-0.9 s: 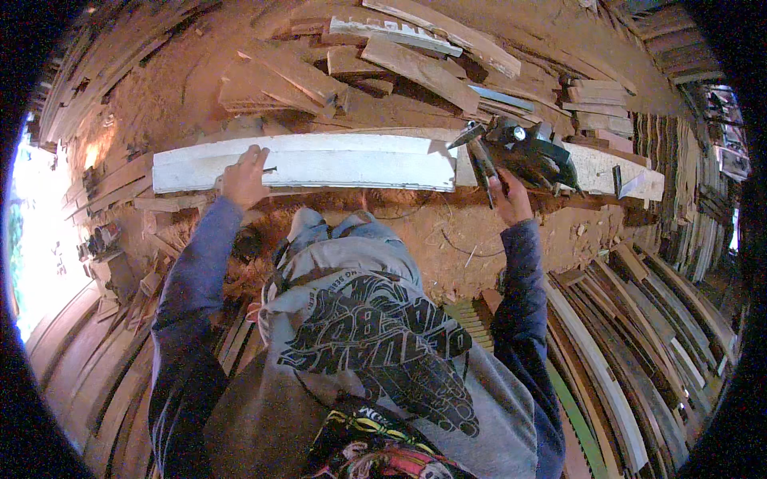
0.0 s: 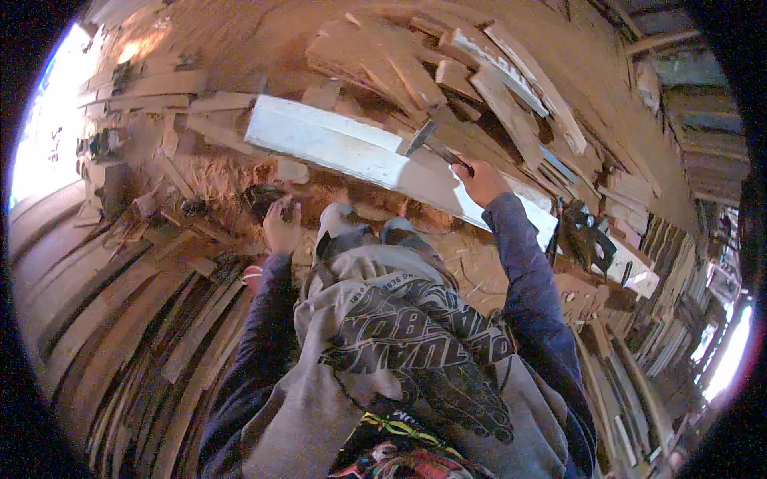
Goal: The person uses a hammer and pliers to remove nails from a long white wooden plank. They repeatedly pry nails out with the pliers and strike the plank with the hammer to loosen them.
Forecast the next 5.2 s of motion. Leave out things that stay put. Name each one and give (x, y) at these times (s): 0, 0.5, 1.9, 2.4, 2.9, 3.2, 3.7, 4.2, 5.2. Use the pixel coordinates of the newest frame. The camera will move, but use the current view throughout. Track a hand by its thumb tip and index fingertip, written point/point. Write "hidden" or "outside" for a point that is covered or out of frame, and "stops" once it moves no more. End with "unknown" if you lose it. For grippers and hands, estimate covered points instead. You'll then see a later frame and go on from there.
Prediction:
hammer: (436, 147) (296, 87) (453, 202) (549, 260) (567, 241) (565, 220) (544, 215) (391, 147) (542, 236)
long white wooden plank: (395, 162) (395, 162) (395, 162) (404, 155) (418, 155) (421, 148) (422, 158) (407, 158) (407, 158)
long metal nail: (291, 207) (277, 264) (386, 170) (396, 166) (402, 140) (389, 144) (377, 148) hidden hidden
left hand: (300, 204)/(291, 194) (289, 269)/(284, 270) (389, 189)/(395, 149) (379, 178)/(407, 147) (389, 174)/(398, 139) (384, 161)/(396, 128) (377, 168)/(386, 128) (287, 237)/(282, 239) (289, 233)/(290, 231)
right hand: (456, 165)/(461, 154) (309, 101)/(324, 96) (460, 224)/(464, 215) (545, 279)/(550, 279) (562, 265)/(560, 262) (567, 242)/(570, 236) (551, 239)/(554, 230) (413, 167)/(422, 155) (515, 235)/(524, 250)

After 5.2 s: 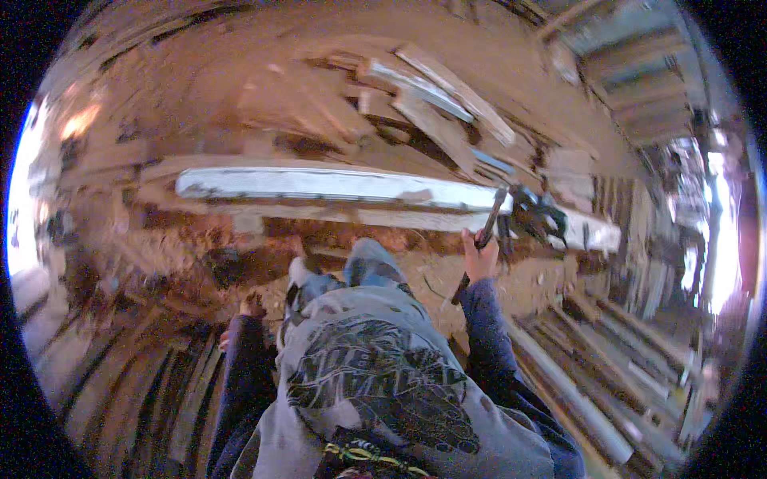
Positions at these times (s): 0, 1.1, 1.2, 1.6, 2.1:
hammer: (490, 222) (531, 223) (532, 225) (417, 310) (398, 366)
dark metal pliers: (505, 237) (529, 205) (526, 207) (402, 332) (419, 365)
left hand: (255, 289)/(256, 288) (328, 312)/(338, 310) (361, 304)/(362, 300) (392, 308)/(396, 293) (387, 350)/(387, 347)
right hand: (465, 229)/(478, 240) (510, 233)/(524, 224) (509, 235)/(520, 225) (429, 331)/(424, 318) (429, 351)/(407, 353)

